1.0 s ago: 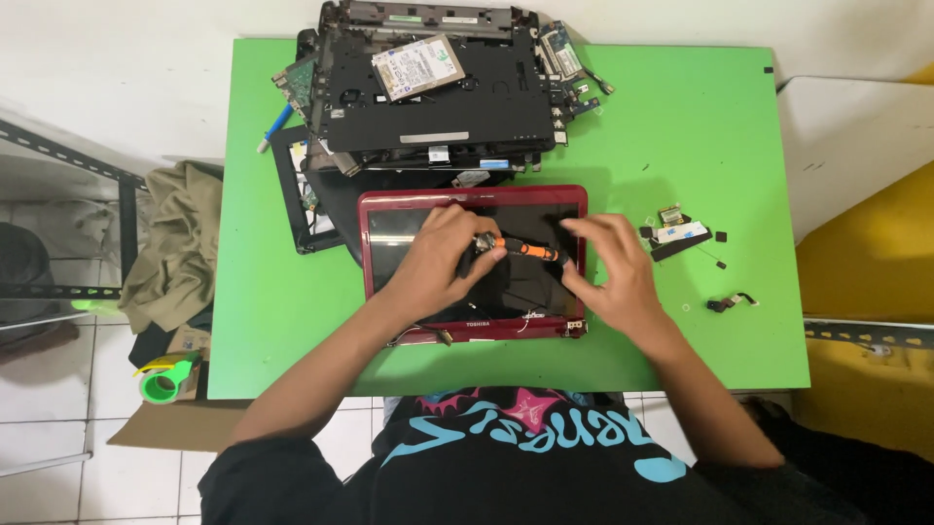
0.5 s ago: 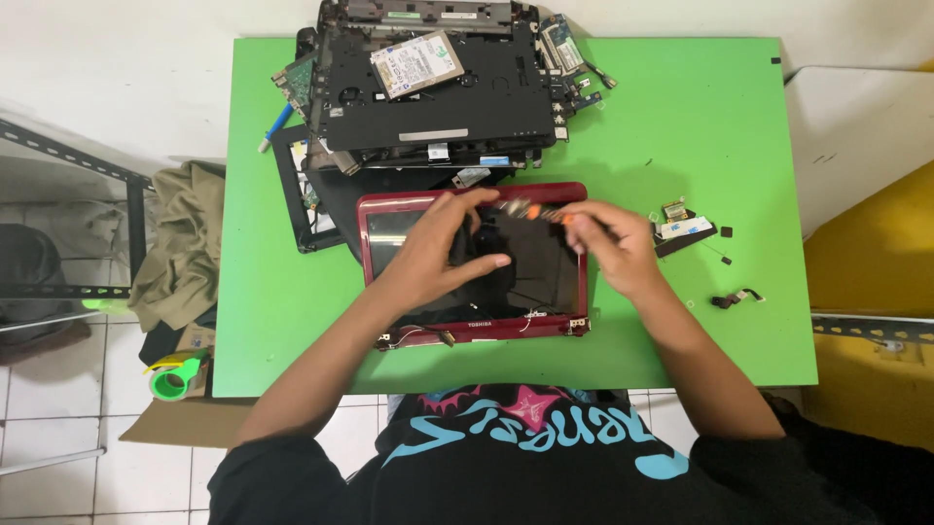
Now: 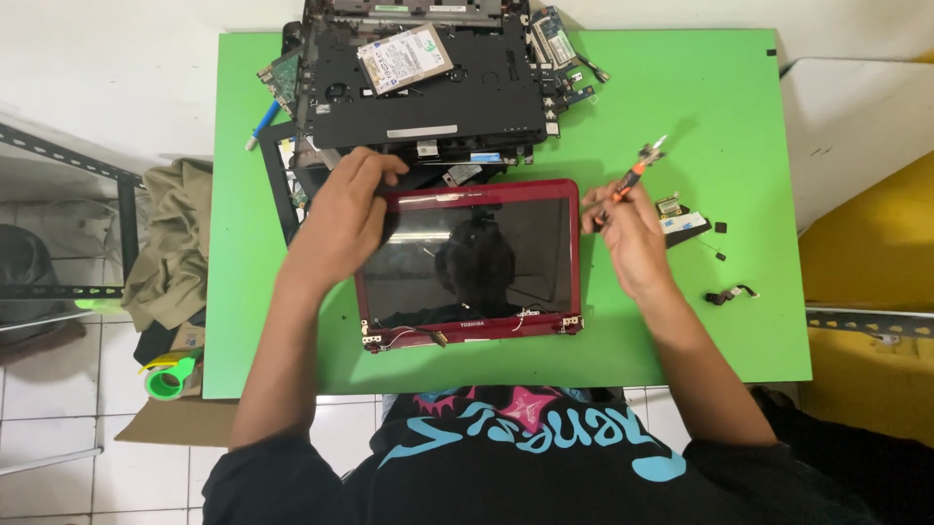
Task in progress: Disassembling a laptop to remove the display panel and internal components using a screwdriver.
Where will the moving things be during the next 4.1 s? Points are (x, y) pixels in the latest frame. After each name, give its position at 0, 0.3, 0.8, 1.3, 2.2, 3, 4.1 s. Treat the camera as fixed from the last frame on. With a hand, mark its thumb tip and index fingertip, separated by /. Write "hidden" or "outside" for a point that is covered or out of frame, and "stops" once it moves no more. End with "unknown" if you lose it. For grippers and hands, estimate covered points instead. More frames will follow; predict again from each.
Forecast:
red Toshiba laptop display panel: (467, 262) (470, 263) (459, 156) (447, 71) (433, 76) stops
orange and black screwdriver: (628, 181) (604, 201) (665, 74) (611, 29) (550, 202) (564, 189) (532, 249)
left hand: (377, 203)/(407, 171) (401, 220)/(387, 198) (373, 72)/(324, 49) (419, 148)/(388, 90) (439, 201)/(443, 200) (425, 191)/(437, 196) (468, 249)/(486, 203)
right hand: (609, 201)/(608, 196) (567, 220)/(591, 222) (592, 91)/(631, 123) (568, 25)/(594, 48) (540, 208)/(550, 212) (550, 205)/(556, 205) (540, 253)/(545, 240)

